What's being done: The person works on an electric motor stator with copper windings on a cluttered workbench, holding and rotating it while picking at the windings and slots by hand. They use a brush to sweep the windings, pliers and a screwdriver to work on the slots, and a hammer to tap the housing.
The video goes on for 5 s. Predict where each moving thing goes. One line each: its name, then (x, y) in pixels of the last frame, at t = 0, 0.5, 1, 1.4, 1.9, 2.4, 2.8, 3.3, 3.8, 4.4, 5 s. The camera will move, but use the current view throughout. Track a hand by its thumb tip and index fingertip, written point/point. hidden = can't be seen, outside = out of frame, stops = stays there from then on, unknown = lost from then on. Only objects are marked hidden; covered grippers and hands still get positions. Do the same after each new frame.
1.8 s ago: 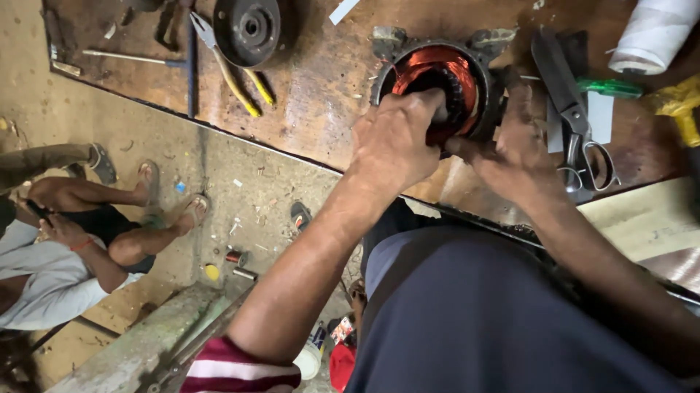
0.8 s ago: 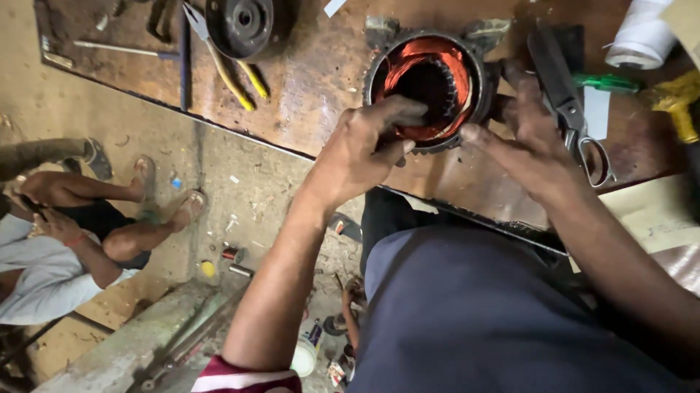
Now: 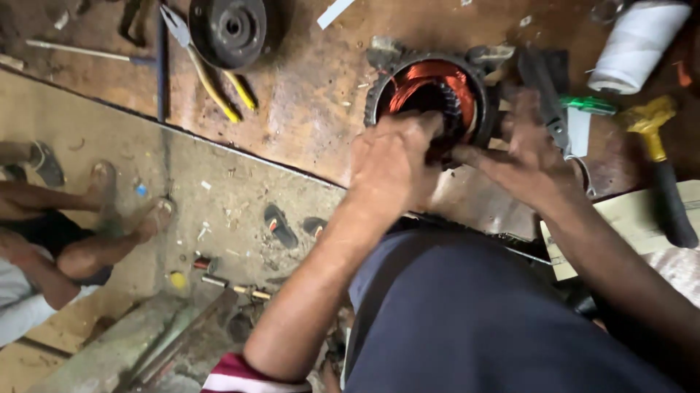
green-handled screwdriver: (580, 104) (580, 104) (580, 104) (591, 112) (688, 177) (606, 140) outside (644, 161) (574, 152) (520, 151) (487, 212)
left hand: (430, 162)/(442, 122) (439, 167)/(445, 153) (412, 164)/(435, 123) (345, 144)/(332, 118) (348, 149)/(335, 115) (348, 144)/(328, 117) (351, 144)/(332, 121) (353, 141)/(333, 118) (354, 141)/(333, 116) (359, 141)/(324, 112) (465, 182)/(437, 141)
right hand: (461, 151)/(521, 90) (462, 157)/(536, 96) (495, 144)/(539, 96) (597, 133)/(615, 115) (692, 198)/outside (590, 147)/(603, 136) (607, 165)/(623, 151) (570, 158)/(588, 154) (518, 162)/(541, 152) (492, 171)/(500, 151) (463, 192)/(469, 184)

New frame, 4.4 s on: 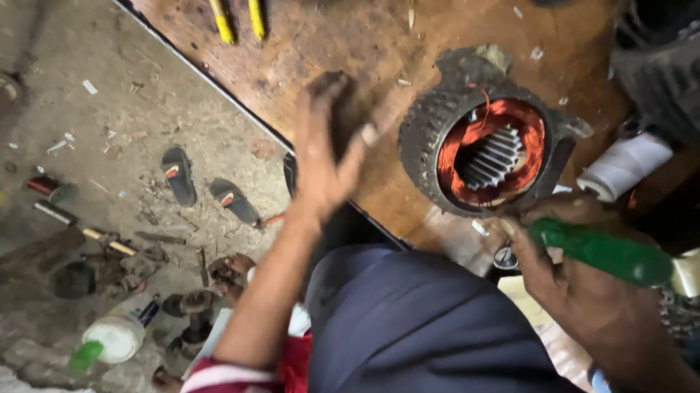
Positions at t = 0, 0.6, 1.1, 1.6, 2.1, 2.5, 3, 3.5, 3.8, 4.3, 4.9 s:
green-handled screwdriver: (567, 239) (515, 294) (586, 249) (603, 237) (577, 241) (561, 241) (517, 294) (567, 252) (549, 246) (546, 270) (569, 250)
left hand: (383, 141)/(359, 88) (465, 227)/(466, 181) (466, 226)/(468, 181) (468, 228)/(470, 183) (471, 226)/(471, 181) (465, 227)/(469, 184) (466, 228)/(470, 184) (466, 226)/(469, 182) stops
right hand: (513, 237)/(536, 225) (491, 251)/(507, 250) (543, 237)/(550, 237) (554, 220)/(580, 212) (530, 226)/(565, 209) (515, 227)/(549, 215) (496, 249)/(517, 246) (538, 232)/(561, 222) (523, 246)/(536, 226) (520, 237)/(535, 223) (529, 217)/(546, 218)

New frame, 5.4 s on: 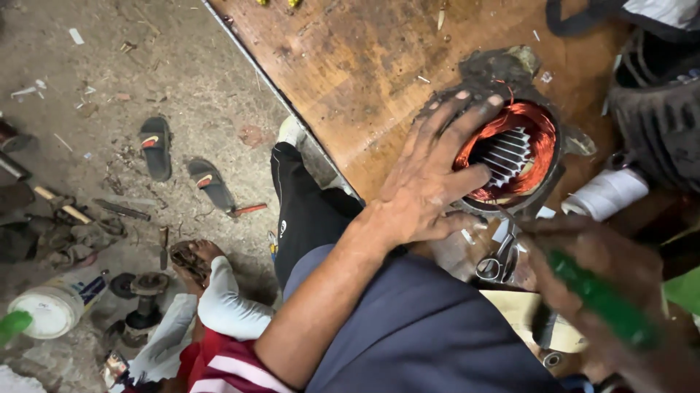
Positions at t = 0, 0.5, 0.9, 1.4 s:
green-handled screwdriver: (574, 275) (562, 276) (569, 268) (600, 224)
right hand: (525, 245)/(545, 238) (529, 241)/(548, 224) (536, 258)/(541, 232) (547, 224)/(551, 203)

